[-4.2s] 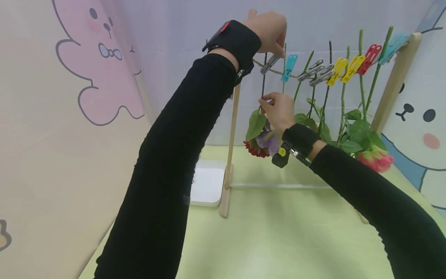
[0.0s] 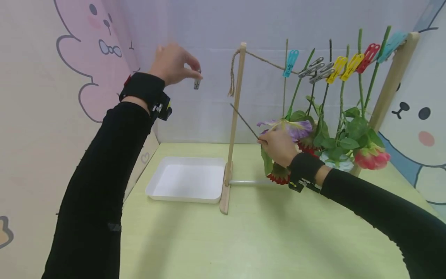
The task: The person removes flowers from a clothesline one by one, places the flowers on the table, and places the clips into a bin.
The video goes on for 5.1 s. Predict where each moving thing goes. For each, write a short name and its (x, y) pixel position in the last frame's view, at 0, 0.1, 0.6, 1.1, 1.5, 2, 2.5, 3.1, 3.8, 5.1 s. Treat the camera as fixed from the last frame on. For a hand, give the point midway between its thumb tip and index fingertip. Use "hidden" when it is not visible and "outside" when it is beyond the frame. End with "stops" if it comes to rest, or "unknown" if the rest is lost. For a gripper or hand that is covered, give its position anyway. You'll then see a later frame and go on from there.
red flower with dark stem: (268, 155) (274, 157) (294, 167) (306, 183) (306, 185) (306, 184) (306, 183) (306, 185) (307, 186) (302, 190)
gray clothespin: (197, 80) (195, 92) hidden hidden hidden hidden hidden hidden hidden (187, 182)
left hand: (200, 74) (197, 89) (186, 147) (186, 171) (187, 177) (187, 180) (187, 182) (188, 183) (188, 182) (179, 83)
right hand: (258, 144) (259, 149) (265, 177) (275, 192) (274, 196) (273, 194) (273, 192) (273, 194) (276, 191) (273, 158)

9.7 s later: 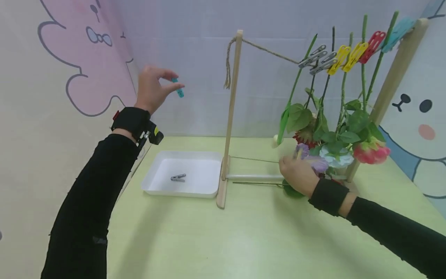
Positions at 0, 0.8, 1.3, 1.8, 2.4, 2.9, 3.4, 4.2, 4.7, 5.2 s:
purple flower: (308, 160) (306, 172) (304, 173) (303, 174) (302, 174) (302, 173) (299, 172) (300, 170) (300, 175) (300, 175)
teal clothespin: (178, 88) hidden hidden hidden hidden hidden hidden (174, 173) (174, 173) hidden
left hand: (180, 82) (176, 164) (174, 166) (175, 168) (175, 169) (176, 169) (178, 169) (176, 164) (167, 92) outside
right hand: (284, 165) (283, 182) (284, 180) (283, 180) (282, 179) (282, 179) (284, 177) (284, 181) (293, 154) (297, 108)

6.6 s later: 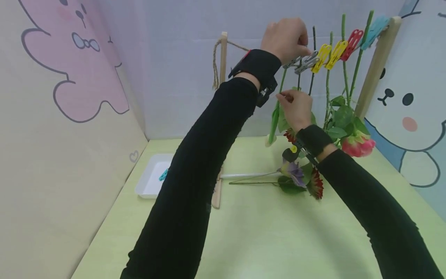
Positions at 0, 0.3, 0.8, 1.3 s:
gray clothespin: (294, 61) (295, 58) (296, 53) (297, 30)
left hand: (308, 49) (307, 46) (307, 35) (304, 11)
right hand: (278, 95) (278, 95) (277, 100) (276, 106)

